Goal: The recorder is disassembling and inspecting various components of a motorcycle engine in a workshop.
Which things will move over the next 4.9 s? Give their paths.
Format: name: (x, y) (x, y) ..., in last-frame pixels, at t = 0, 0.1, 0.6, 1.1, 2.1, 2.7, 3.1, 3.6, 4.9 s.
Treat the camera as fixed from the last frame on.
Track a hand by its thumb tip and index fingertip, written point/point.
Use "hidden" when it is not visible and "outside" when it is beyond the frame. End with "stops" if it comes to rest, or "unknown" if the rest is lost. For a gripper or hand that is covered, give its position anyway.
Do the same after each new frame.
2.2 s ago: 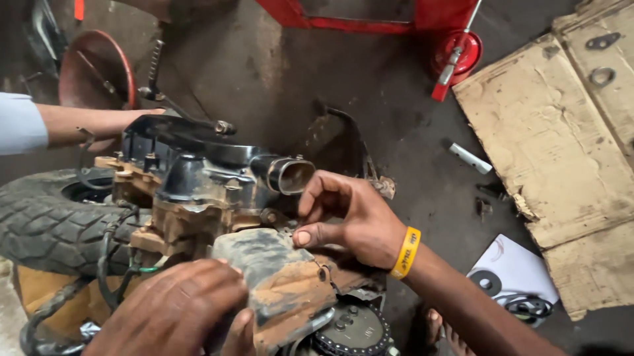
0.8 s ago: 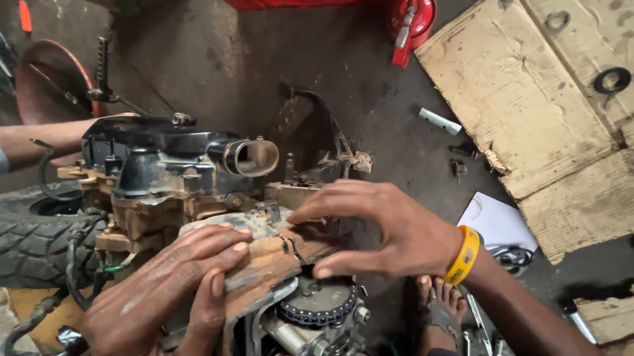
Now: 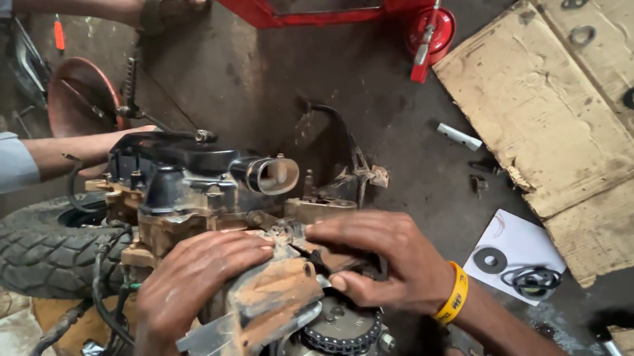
dusty black plastic engine shroud: (269, 292) (262, 292) (259, 288) (255, 309) outside outside outside outside outside
left hand: (239, 294)/(259, 238) (228, 288)/(247, 236) (181, 314)/(147, 260) (180, 342)/(122, 270) (153, 349)/(112, 318) outside outside outside outside
right hand: (340, 282)/(318, 232) (341, 280)/(318, 233) (343, 302)/(310, 242) (299, 322)/(284, 269) outside/(204, 290) outside/(187, 335) outside outside outside

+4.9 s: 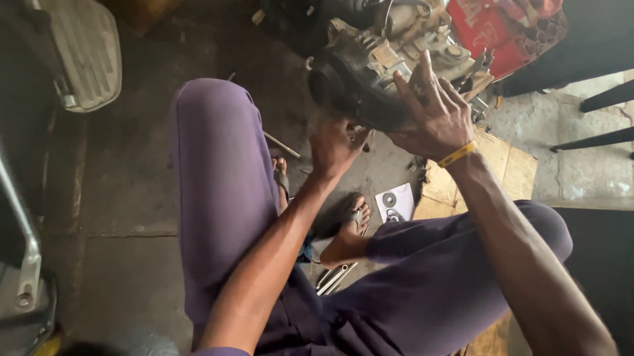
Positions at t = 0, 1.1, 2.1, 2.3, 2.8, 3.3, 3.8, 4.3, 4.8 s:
left hand: (370, 127)/(357, 121) (368, 133)/(362, 130) (370, 129)/(358, 126) (373, 130)/(355, 127) (373, 128)/(355, 121) (371, 123)/(358, 118) (370, 124)/(353, 112) stops
right hand: (386, 129)/(396, 74) (381, 132)/(401, 70) (413, 98)/(421, 68) (414, 92)/(421, 61) (418, 87)/(421, 62) (419, 89)/(423, 57) (411, 88)/(413, 64) (406, 83)/(407, 61) (405, 88)/(405, 64)

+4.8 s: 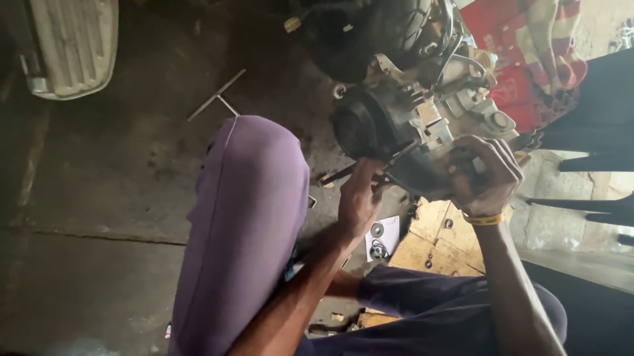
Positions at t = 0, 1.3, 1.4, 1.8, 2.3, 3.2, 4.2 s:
dusty black plastic engine shroud: (436, 173) (429, 171) (426, 170) (433, 172) (432, 168) (428, 156) (426, 154)
left hand: (389, 183)/(384, 167) (403, 159)/(397, 139) (401, 157)/(395, 144) (404, 153)/(392, 152) (404, 147)/(384, 136) (394, 172)/(350, 124) (395, 176)/(362, 123)
right hand: (454, 168)/(461, 143) (442, 143)/(434, 134) (440, 146)/(435, 136) (430, 156)/(441, 137) (461, 132)/(451, 137) (409, 181)/(432, 120) (417, 175)/(407, 165)

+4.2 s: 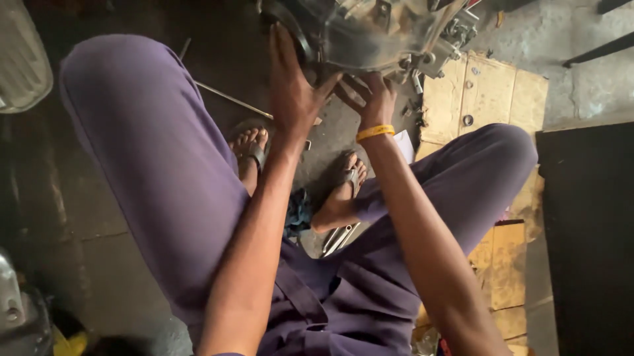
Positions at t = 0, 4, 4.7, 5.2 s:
dusty black plastic engine shroud: (371, 38) (368, 75) (404, 53) (385, 44)
right hand: (375, 68)/(366, 64) (371, 89)/(383, 85) (376, 105)/(381, 75) (435, 75)/(473, 30)

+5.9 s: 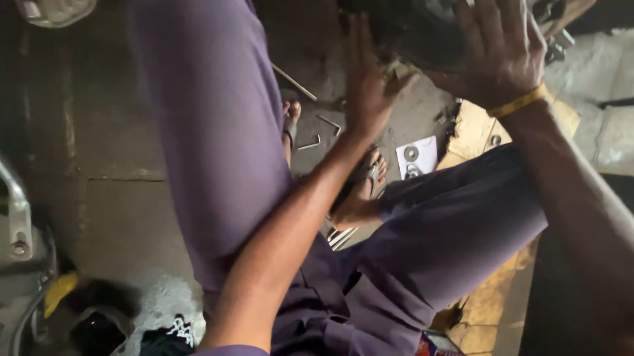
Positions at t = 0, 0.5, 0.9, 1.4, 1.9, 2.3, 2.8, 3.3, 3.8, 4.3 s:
dusty black plastic engine shroud: (446, 35) (450, 39) (451, 43) (453, 39) (466, 44) (459, 48) (460, 47) (477, 39) (490, 60) (490, 59)
left hand: (419, 72)/(360, 20) (415, 74)/(378, 34) (418, 71)/(379, 31) (417, 72)/(380, 53) (424, 81)/(408, 72) (421, 80)/(402, 63) (418, 85)/(396, 52) (426, 72)/(407, 53) (430, 87)/(412, 68) (429, 81)/(411, 69)
right hand: (432, 68)/(463, 4) (426, 69)/(471, 4) (426, 69)/(469, 1) (450, 74)/outside (455, 84)/outside (447, 78)/(474, 16) (449, 82)/(481, 6) (470, 78)/outside (474, 98)/(521, 6) (470, 101)/outside

